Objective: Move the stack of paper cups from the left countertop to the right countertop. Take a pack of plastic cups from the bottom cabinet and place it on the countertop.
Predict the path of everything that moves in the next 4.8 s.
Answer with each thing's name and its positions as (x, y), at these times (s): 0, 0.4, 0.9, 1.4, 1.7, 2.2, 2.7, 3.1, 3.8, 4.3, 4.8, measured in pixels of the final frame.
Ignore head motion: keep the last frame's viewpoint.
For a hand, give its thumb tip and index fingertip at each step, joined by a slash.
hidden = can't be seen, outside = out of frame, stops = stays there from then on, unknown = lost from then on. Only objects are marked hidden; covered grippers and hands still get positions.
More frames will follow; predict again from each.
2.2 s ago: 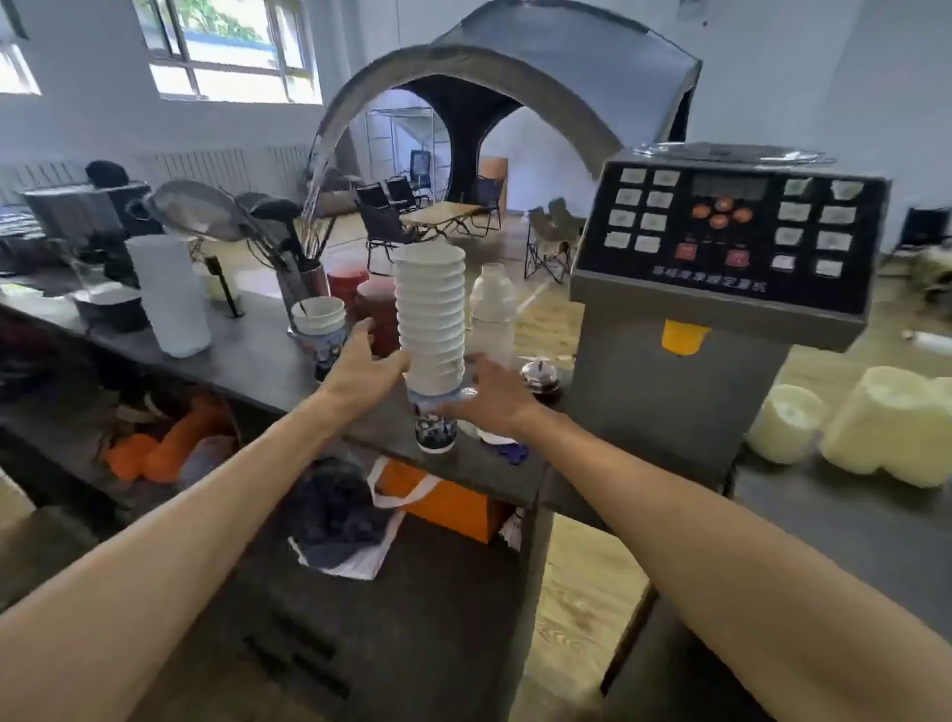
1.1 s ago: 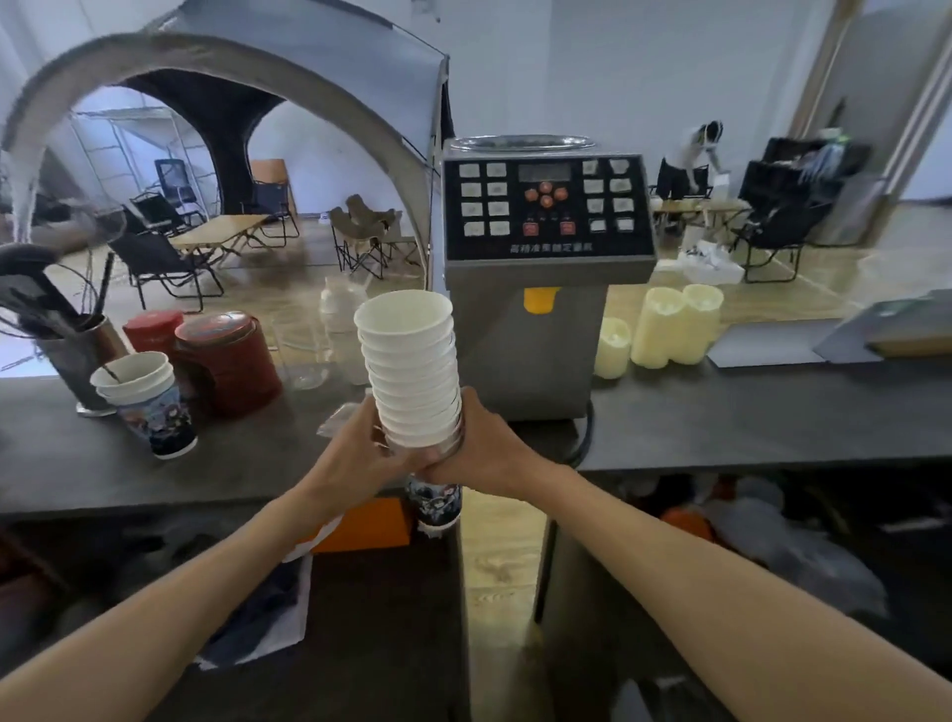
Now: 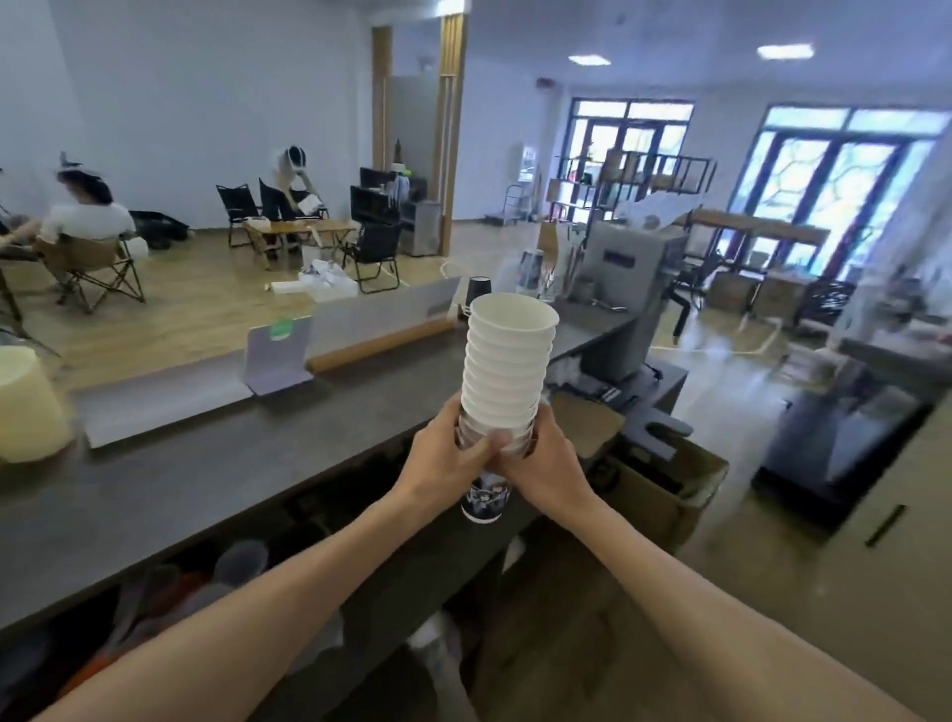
stack of white paper cups with blue print: (500, 402) (609, 316) (634, 275) (599, 260) (578, 257) (567, 264) stops
left hand: (511, 434)/(484, 391) (611, 326)/(596, 302) (650, 276)/(630, 268) (616, 259)/(595, 254) (588, 258)/(578, 254) (575, 271)/(567, 260) (584, 277)/(564, 267) (558, 318)/(550, 313) (415, 487)/(403, 476) (178, 679)/(165, 661) outside
right hand: (468, 452)/(504, 399) (577, 338)/(612, 307) (627, 288)/(642, 269) (599, 270)/(605, 255) (581, 267)/(585, 252) (575, 273)/(574, 261) (584, 280)/(585, 275) (561, 306)/(566, 310) (425, 431)/(430, 427) (217, 579)/(221, 572) outside

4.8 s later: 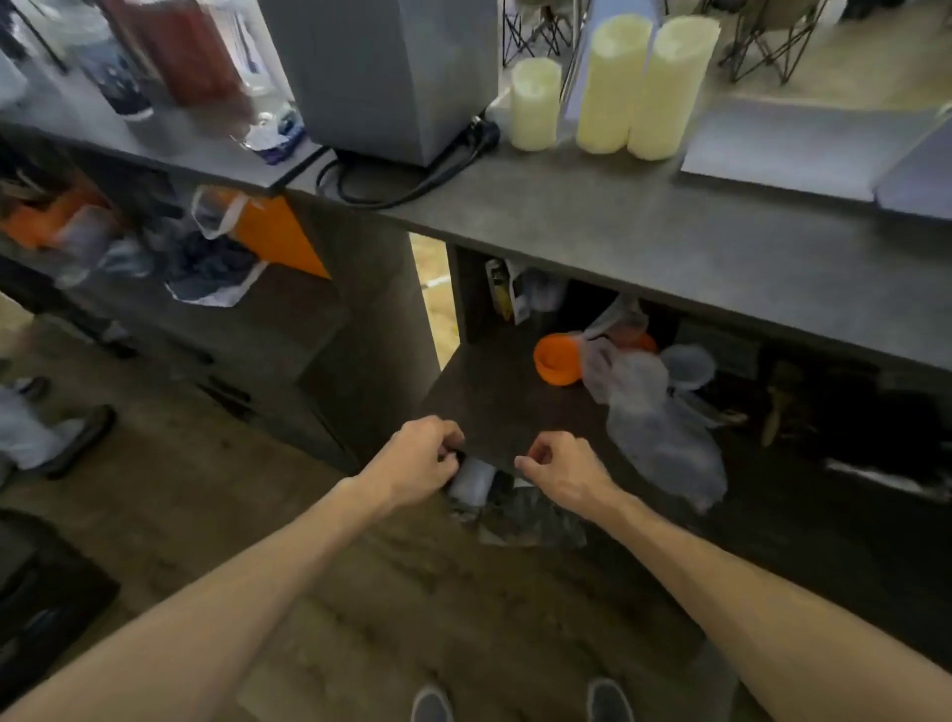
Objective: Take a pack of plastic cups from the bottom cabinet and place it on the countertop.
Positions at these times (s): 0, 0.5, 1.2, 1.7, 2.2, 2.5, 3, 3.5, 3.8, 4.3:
clear labeled pack of plastic cups: (509, 503) (509, 503) (513, 488) (507, 491) (486, 543) (474, 567) outside outside outside outside
left hand: (453, 455)/(464, 443) (457, 511)/(453, 494) (467, 507)/(462, 472) (458, 507)/(465, 493) (472, 576)/(482, 548) (518, 672)/(515, 630) outside/(718, 695) outside unknown
right hand: (515, 459)/(526, 464) (485, 522)/(488, 521) (531, 508)/(573, 506) (543, 525)/(538, 529) (475, 547)/(467, 556) (490, 602)/(482, 591) outside unknown

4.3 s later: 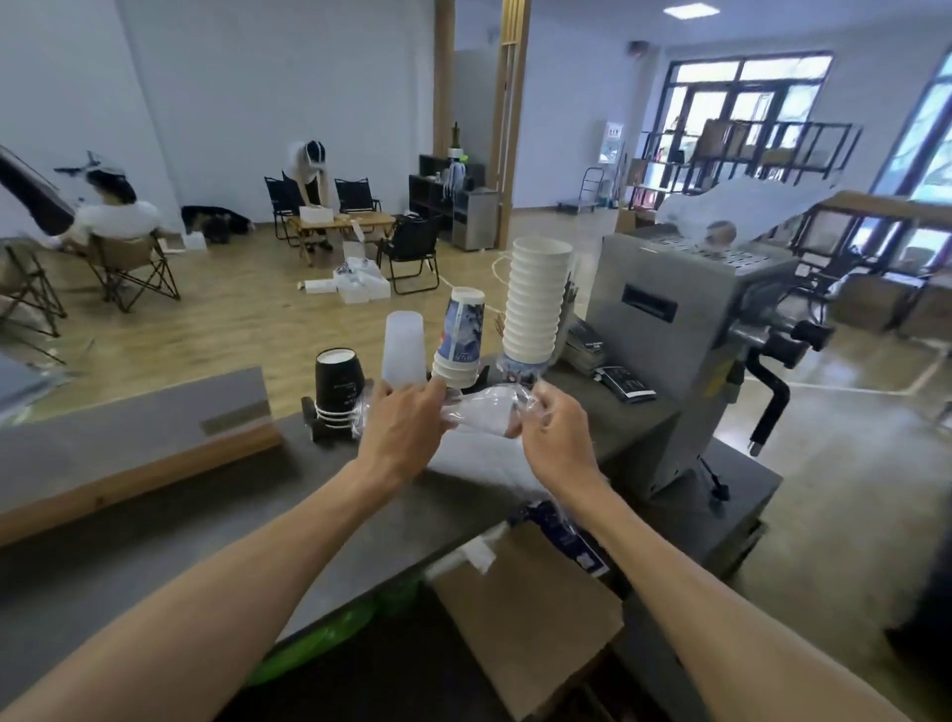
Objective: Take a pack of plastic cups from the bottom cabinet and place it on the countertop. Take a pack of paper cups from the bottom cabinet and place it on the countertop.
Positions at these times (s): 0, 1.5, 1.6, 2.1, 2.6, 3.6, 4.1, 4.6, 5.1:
clear labeled pack of plastic cups: (473, 439) (480, 476) stops
bagged stack of black paper cups: outside outside outside outside outside outside outside outside (181, 554)
left hand: (448, 423)/(436, 407) outside/(204, 647) outside unknown
right hand: (533, 415)/(526, 424) outside/(370, 579) outside/(310, 659) unknown

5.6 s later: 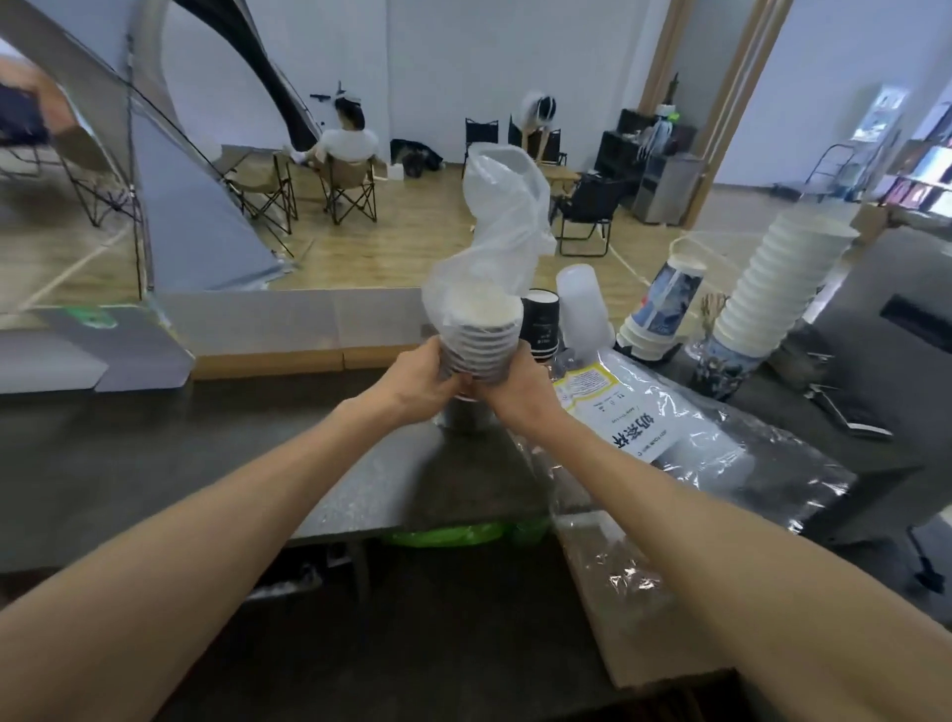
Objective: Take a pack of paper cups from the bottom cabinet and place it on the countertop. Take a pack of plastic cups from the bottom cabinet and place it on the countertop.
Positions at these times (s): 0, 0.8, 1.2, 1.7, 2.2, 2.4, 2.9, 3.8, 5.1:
bagged stack of black paper cups: (479, 339) (478, 367) stops
left hand: (466, 375)/(454, 347) (424, 444)/(414, 432) (222, 670)/(214, 663) outside outside outside outside outside outside
right hand: (464, 389)/(497, 350) (462, 458)/(477, 455) (275, 678)/(296, 668) outside outside outside outside outside outside

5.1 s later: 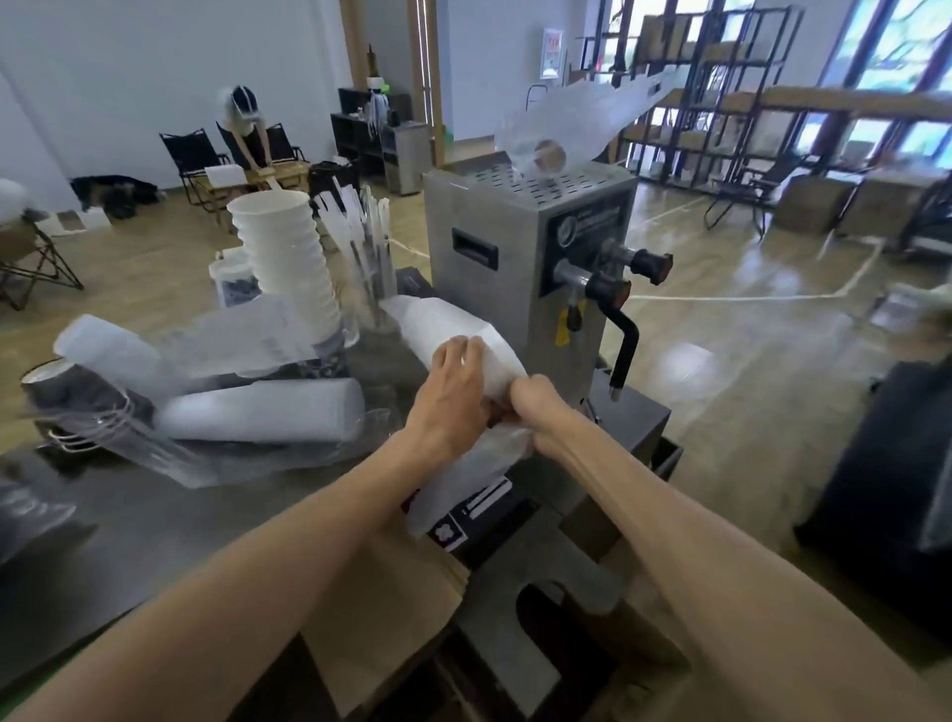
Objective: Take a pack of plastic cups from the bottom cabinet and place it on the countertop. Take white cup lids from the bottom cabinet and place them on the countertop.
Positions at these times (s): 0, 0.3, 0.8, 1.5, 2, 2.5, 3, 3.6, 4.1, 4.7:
long sleeve of white plastic cups: (461, 345) (422, 348) (423, 353) (423, 377) stops
left hand: (493, 400)/(478, 344) (440, 404)/(432, 362) (431, 418)/(424, 368) outside unknown
right hand: (510, 397)/(508, 394) (464, 392)/(463, 388) (419, 405)/(473, 371) outside outside unknown

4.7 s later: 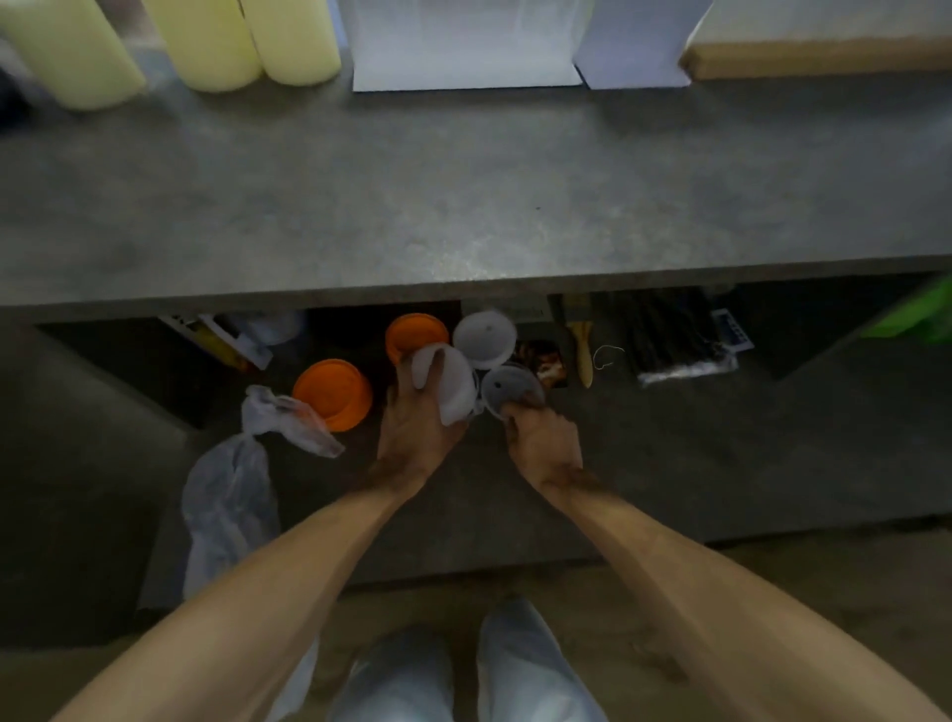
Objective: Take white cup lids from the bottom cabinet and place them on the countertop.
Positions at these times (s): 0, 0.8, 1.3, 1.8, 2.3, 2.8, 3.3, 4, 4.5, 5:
stack of white cup lids: (445, 383) (443, 395) (446, 395) (468, 449) (669, 453) outside outside outside outside outside
small stack of translucent white cup lids: (485, 338) (489, 344) (483, 348) (509, 392) (758, 476) outside outside outside outside outside
left hand: (470, 423)/(435, 347) (432, 388)/(390, 378) (438, 388)/(407, 389) (467, 438)/(424, 437) (695, 452)/(671, 438) outside outside outside outside outside
right hand: (510, 422)/(500, 412) (520, 349)/(522, 351) (483, 344)/(515, 333) (526, 408)/(530, 392) (751, 500)/(762, 493) outside outside outside outside outside

